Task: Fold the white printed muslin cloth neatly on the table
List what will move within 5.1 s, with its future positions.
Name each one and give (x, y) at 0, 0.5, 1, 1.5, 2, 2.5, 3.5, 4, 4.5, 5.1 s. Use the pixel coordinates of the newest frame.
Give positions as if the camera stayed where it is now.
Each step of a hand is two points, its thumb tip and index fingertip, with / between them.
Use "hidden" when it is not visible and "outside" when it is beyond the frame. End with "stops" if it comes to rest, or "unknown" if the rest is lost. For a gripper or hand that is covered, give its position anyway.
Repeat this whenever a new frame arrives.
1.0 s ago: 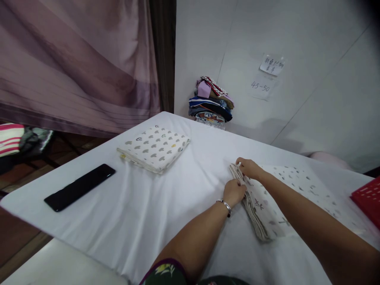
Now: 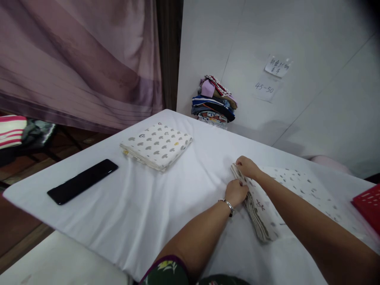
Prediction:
white muslin cloth with small mixed prints: (289, 198) (289, 198) (291, 199) (287, 199) (284, 201) (279, 201) (275, 202) (297, 201) (286, 202) (303, 202)
left hand: (244, 188)/(245, 190) (244, 188)/(245, 192) (246, 185)/(246, 192) (244, 185)/(243, 189) (243, 185)/(243, 188) (243, 185)/(241, 188) (244, 185)/(243, 189) (246, 188)/(245, 190) (255, 192)/(253, 197) (244, 179)/(248, 178)
right hand: (240, 165)/(237, 167) (237, 166)/(233, 165) (243, 171)/(240, 168) (262, 180)/(259, 174) (275, 182)/(275, 174) (278, 174)/(278, 169) (307, 179)/(308, 177) unknown

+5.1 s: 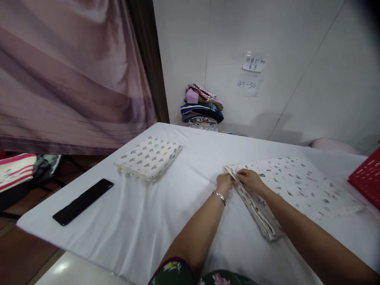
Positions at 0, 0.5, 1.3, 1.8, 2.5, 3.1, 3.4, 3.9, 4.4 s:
right hand: (237, 175)/(236, 176) (237, 174)/(235, 177) (236, 179)/(234, 177) (241, 175)/(239, 175) (239, 177)/(235, 177) (238, 179)/(233, 178) (247, 194)/(243, 188) (272, 241)/(264, 226) (267, 217)/(262, 213)

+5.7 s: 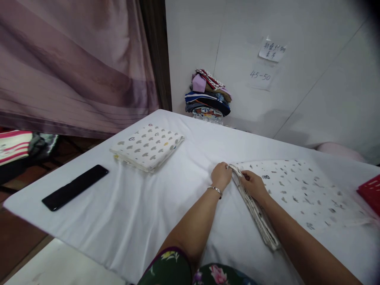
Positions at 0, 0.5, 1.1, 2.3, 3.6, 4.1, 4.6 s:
right hand: (241, 177)/(239, 175) (241, 178)/(238, 174) (240, 178)/(238, 174) (238, 178)/(236, 172) (235, 169)/(232, 166) (235, 167)/(232, 165) (236, 169)/(234, 169)

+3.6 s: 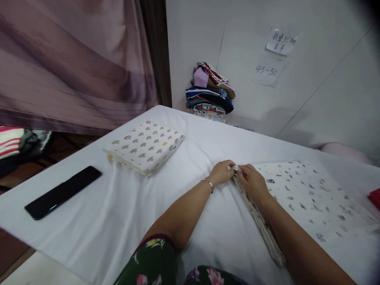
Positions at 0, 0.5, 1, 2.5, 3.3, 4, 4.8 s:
left hand: (233, 171)/(237, 168) (235, 168)/(237, 168) (234, 171)/(235, 177) (236, 174)/(234, 180) (234, 173)/(230, 175) (230, 170)/(230, 172) (230, 177)/(229, 179)

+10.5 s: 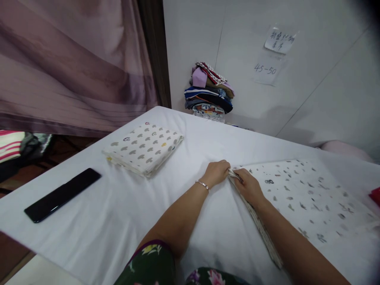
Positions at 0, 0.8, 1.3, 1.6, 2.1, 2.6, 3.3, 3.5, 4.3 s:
right hand: (236, 178)/(232, 173) (237, 171)/(233, 168) (236, 172)/(233, 169) (237, 171)/(233, 168) (235, 173)/(231, 168) (267, 243)/(264, 222) (299, 272)/(294, 249) (299, 277)/(291, 255) (284, 264)/(274, 246)

